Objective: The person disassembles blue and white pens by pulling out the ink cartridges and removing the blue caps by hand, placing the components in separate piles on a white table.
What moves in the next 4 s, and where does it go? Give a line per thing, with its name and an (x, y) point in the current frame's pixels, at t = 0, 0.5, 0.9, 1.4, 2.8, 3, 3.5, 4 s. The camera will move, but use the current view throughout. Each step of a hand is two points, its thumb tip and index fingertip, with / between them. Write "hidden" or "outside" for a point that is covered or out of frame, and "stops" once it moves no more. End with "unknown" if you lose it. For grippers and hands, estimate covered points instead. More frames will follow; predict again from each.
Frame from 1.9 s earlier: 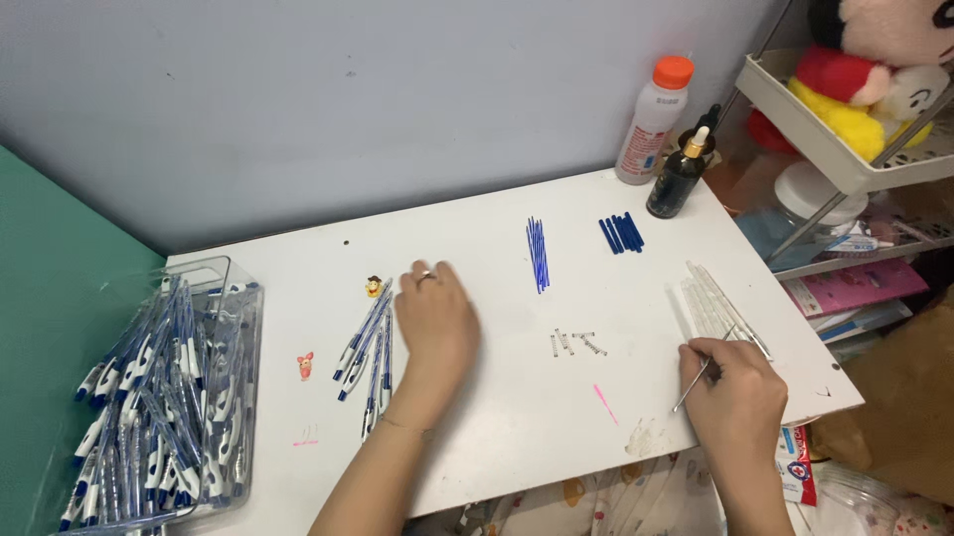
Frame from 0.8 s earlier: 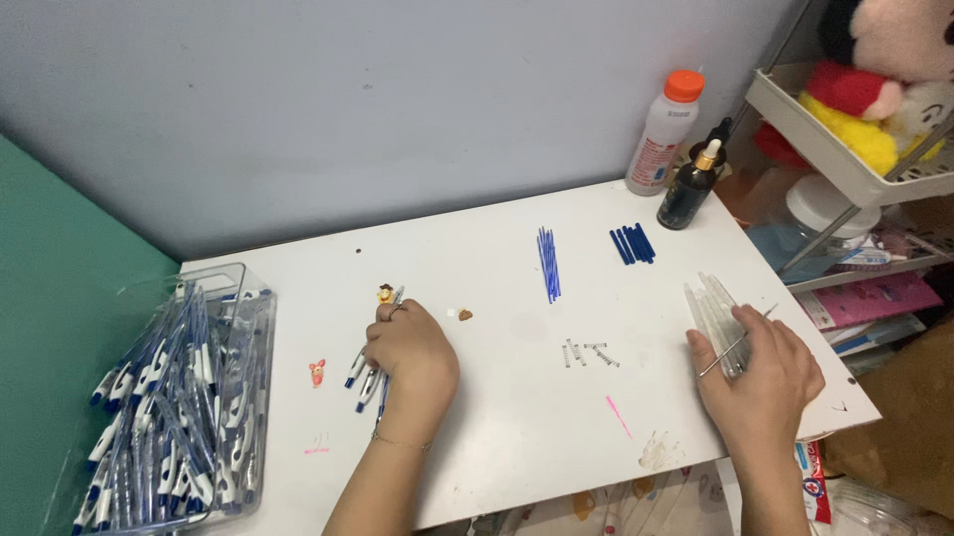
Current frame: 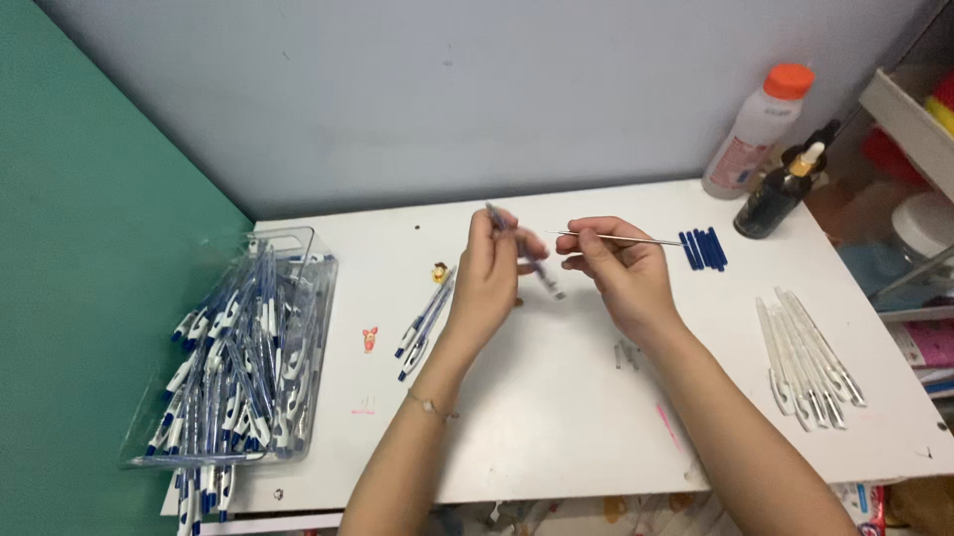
thin metal tool: (619, 238) (597, 235) (592, 238) (593, 242) (572, 289) (572, 292) (562, 307) (558, 312)
clear pen with white clip: (523, 250) (522, 248) (526, 254) (523, 255) (485, 238) (487, 237) (459, 233) (477, 240)
dark blue pen cap: hidden hidden hidden hidden (530, 281) (532, 280) (513, 294) (515, 296)
left hand: (508, 233)/(515, 224) (493, 231)/(506, 216) (499, 235)/(515, 221) (496, 231)/(512, 215) (478, 213)/(462, 200) (491, 219)/(470, 209) (443, 205)/(440, 190) (471, 212)/(468, 193)
right hand: (581, 231)/(572, 226) (579, 230)/(564, 246) (568, 243)/(557, 254) (565, 247)/(555, 255) (529, 300)/(530, 284) (530, 292)/(529, 279) (525, 308)/(514, 303) (505, 305)/(497, 302)

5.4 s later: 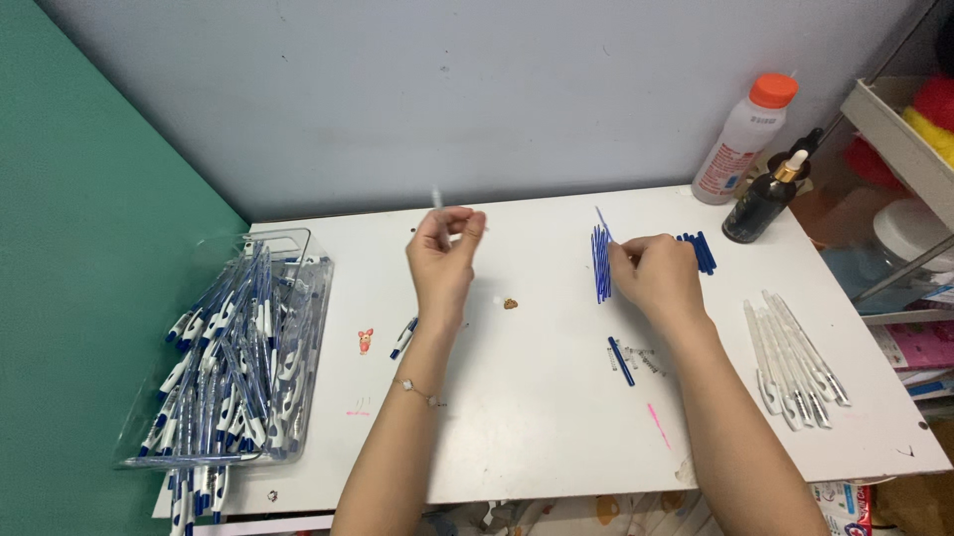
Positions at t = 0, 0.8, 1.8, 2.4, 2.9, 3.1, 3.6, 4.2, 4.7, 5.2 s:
thin metal tool: hidden (648, 383) (723, 271) (646, 369) (742, 414) (754, 409) (660, 311) (588, 240) (578, 247) (572, 252)
clear pen with white clip: (444, 231) (524, 256) (590, 320) (615, 335) (755, 348) (754, 350) (754, 373) stops
clear pen with white clip: hidden (418, 380) (418, 380) (418, 380) (418, 380) (418, 380) (452, 328) (497, 258) (500, 258) (505, 264)
blue ink cartridge: (608, 238) (618, 256) stops
dark blue pen cap: (620, 360) (622, 354) (717, 249) (709, 245) (709, 245) (709, 245) (709, 245) hidden hidden hidden
left hand: (481, 213)/(470, 211) (565, 270)/(542, 274) (607, 327)/(607, 332) (615, 295)/(645, 300) (522, 336)/(505, 314) (475, 358)/(471, 328) (452, 335)/(448, 316) (463, 222)/(481, 205) (454, 226)/(471, 207) (463, 226)/(481, 211)
right hand: (617, 250)/(621, 259) (627, 373)/(638, 379) (739, 258)/(735, 254) (611, 359)/(628, 327) (745, 382)/(746, 374) (757, 380)/(760, 369) (613, 270)/(598, 249) (569, 227)/(552, 240) (568, 241)/(552, 257) (561, 248)/(548, 263)

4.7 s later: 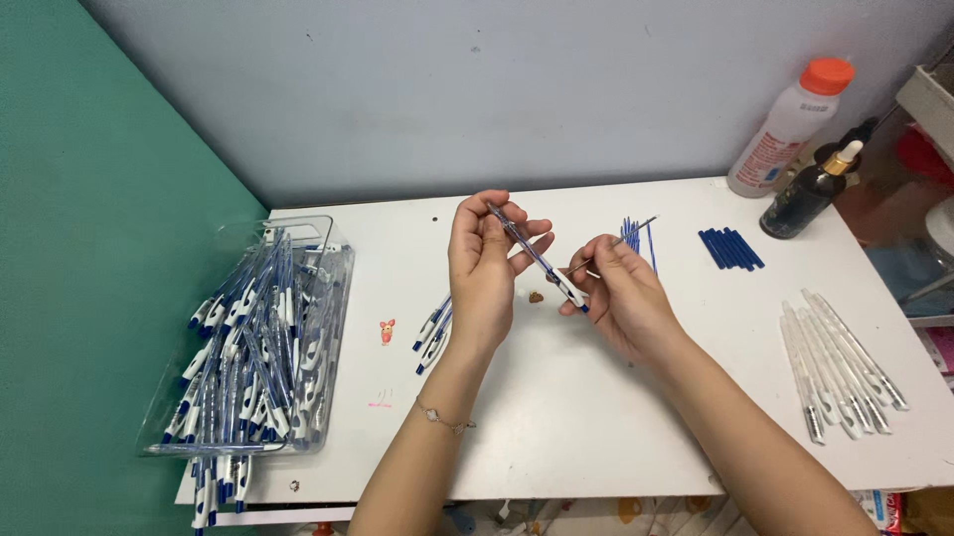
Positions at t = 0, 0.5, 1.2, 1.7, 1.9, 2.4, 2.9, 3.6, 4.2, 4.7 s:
thin metal tool: (614, 244) (607, 248) (602, 251) (601, 298) (594, 292) (601, 274) (607, 275) (669, 266) (713, 259) (704, 258)
clear pen with white clip: (537, 255) (542, 261) (544, 259) (495, 240) (445, 233) (421, 229) (433, 258) (502, 314) (545, 349) hidden
blue ink cartridge: hidden hidden hidden hidden (509, 263) (525, 265) (562, 283) (612, 268) (656, 254) (656, 254)
dark blue pen cap: (584, 308) (587, 316) (584, 314) (544, 280) (537, 277) (562, 243) (564, 245) (649, 227) (703, 237) (696, 243)
left hand: (486, 219)/(505, 199) (495, 220)/(514, 204) (505, 218)/(523, 203) (441, 201)/(443, 183) (373, 196)/(368, 187) (340, 197)/(337, 196) (384, 199)/(358, 187) (569, 266)/(567, 241) (628, 372)/(629, 365) (638, 361)/(624, 319)
right hand: (604, 237)/(585, 254) (595, 245)/(581, 259) (593, 243)/(578, 255) (547, 289)/(544, 280) (548, 292)/(547, 281) (565, 263)/(556, 264) (562, 266)/(557, 261) (665, 240)/(664, 233) (727, 251)/(727, 245) (708, 252)/(721, 249)

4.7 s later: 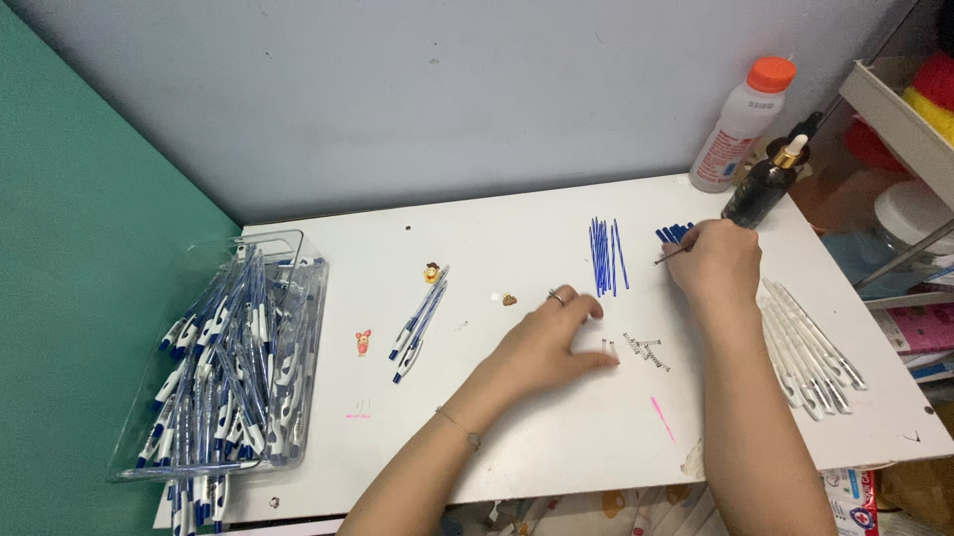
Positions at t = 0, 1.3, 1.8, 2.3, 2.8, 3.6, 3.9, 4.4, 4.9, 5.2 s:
thin metal tool: (672, 253) (765, 407) (701, 344) (584, 243) (586, 255) (596, 273) (607, 263) (572, 307) stops
clear pen with white clip: (419, 333) (416, 346) (441, 310) (482, 251) (494, 260) (505, 260) (492, 253) (461, 245) (463, 248) (446, 254)
dark blue pen cap: hidden hidden hidden (521, 297) (532, 310) (541, 301) (546, 297) (513, 287) (517, 289) (503, 305)
left hand: (611, 357)/(597, 316) (460, 322)/(454, 295) (457, 289)/(450, 262) (454, 214)/(446, 208) (477, 218)/(464, 216) (483, 221)/(468, 220) (456, 216)/(442, 215) (422, 208)/(408, 198) (434, 209)/(425, 197) (411, 208)/(407, 189)
right hand: (676, 247)/(689, 243) (759, 393)/(760, 380) (643, 319)/(616, 292) (537, 250)/(529, 254) (533, 265)/(528, 267) (540, 271)/(529, 265) (572, 245)/(550, 238) (517, 298)/(510, 288) (522, 295)/(511, 295) (514, 311)/(500, 314)

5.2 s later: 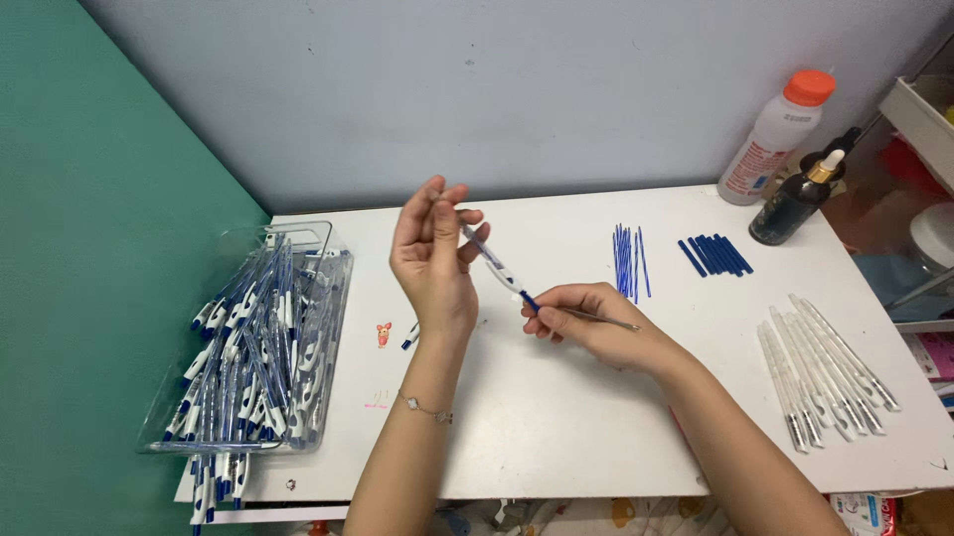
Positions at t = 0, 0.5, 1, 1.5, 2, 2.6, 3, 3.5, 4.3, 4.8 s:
thin metal tool: (593, 316) (593, 317) (611, 300) hidden hidden (724, 401) (674, 284) (648, 385) (755, 417) (614, 237)
clear pen with white clip: (480, 247) (477, 240) (516, 256) (533, 308) (548, 352) (588, 331) (594, 326) (590, 325) (763, 381) (751, 386)
clear pen with white clip: (411, 335) (411, 335) (411, 335) (411, 335) (411, 335) (411, 335) (411, 335) (411, 335) (435, 309) (504, 225)
blue ink cartridge: hidden (530, 297) (599, 273) (656, 253) (647, 260) stops
dark blue pen cap: (531, 302) (628, 388) (628, 388) (628, 388) (628, 388) (681, 334) (682, 253) stops
dark blue pen cap: hidden hidden (407, 344) (407, 344) (407, 344) (407, 344) (407, 344) (407, 344) (406, 347) (548, 276)
left hand: (444, 202)/(441, 184) (438, 199)/(430, 179) (564, 259)/(552, 234) (581, 279)/(575, 265) (622, 346)/(625, 344) (588, 355)/(610, 337) (603, 328)/(616, 311) (577, 263)/(587, 274) (461, 314)/(442, 279) (496, 211)/(493, 211)
right hand: (538, 310)/(523, 312) (536, 312)/(524, 312) (554, 284)/(546, 284) (653, 261)/(663, 253) (655, 256)/(660, 255) (695, 364)/(692, 358) (696, 270)/(697, 263) (601, 361)/(600, 339) (754, 395)/(777, 362) (559, 227)/(547, 223)

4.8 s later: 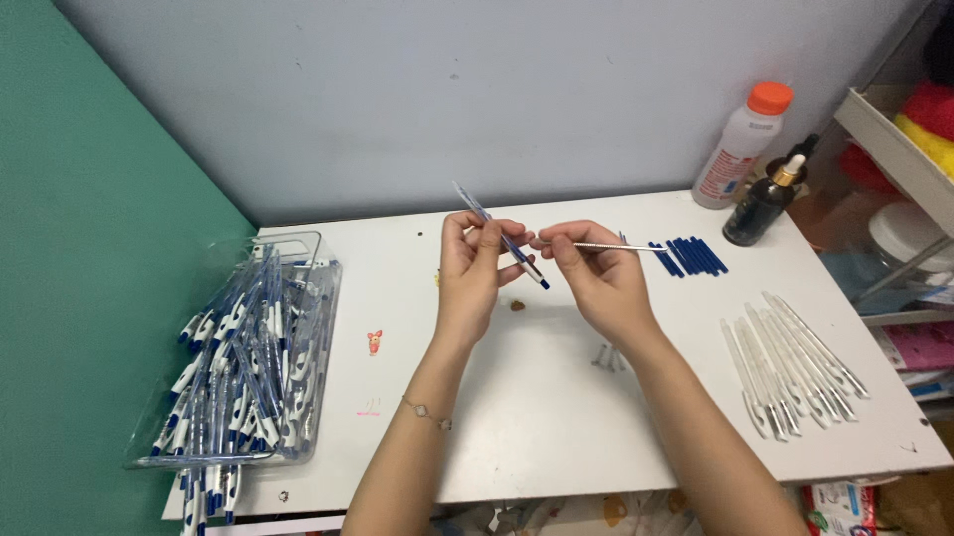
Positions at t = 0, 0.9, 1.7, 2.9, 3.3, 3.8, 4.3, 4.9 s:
thin metal tool: (604, 246) (598, 269) (608, 275) (573, 314) (573, 321) (567, 320) (563, 327) (610, 301)
clear pen with white clip: (501, 235) (518, 254) (524, 255) (485, 243) (483, 244) (480, 250) (407, 252) (471, 248)
blue ink cartridge: hidden hidden hidden hidden hidden hidden (513, 302) (560, 269)
dark blue pen cap: (544, 283) (543, 307) (552, 308) (524, 294) (523, 295) (510, 307) (535, 345) (579, 328)
left hand: (491, 223)/(487, 222) (529, 240)/(519, 234) (534, 241)/(526, 233) (480, 225)/(474, 201) (485, 226)/(474, 215) (476, 224)/(478, 205) (378, 231)/(366, 216) (496, 237)/(496, 235)
right hand: (551, 237)/(540, 233) (551, 267)/(542, 270) (562, 268)/(553, 272) (533, 299)/(521, 293) (529, 298)/(522, 295) (518, 314)/(502, 310) (515, 315)/(510, 323) (561, 283)/(557, 287)

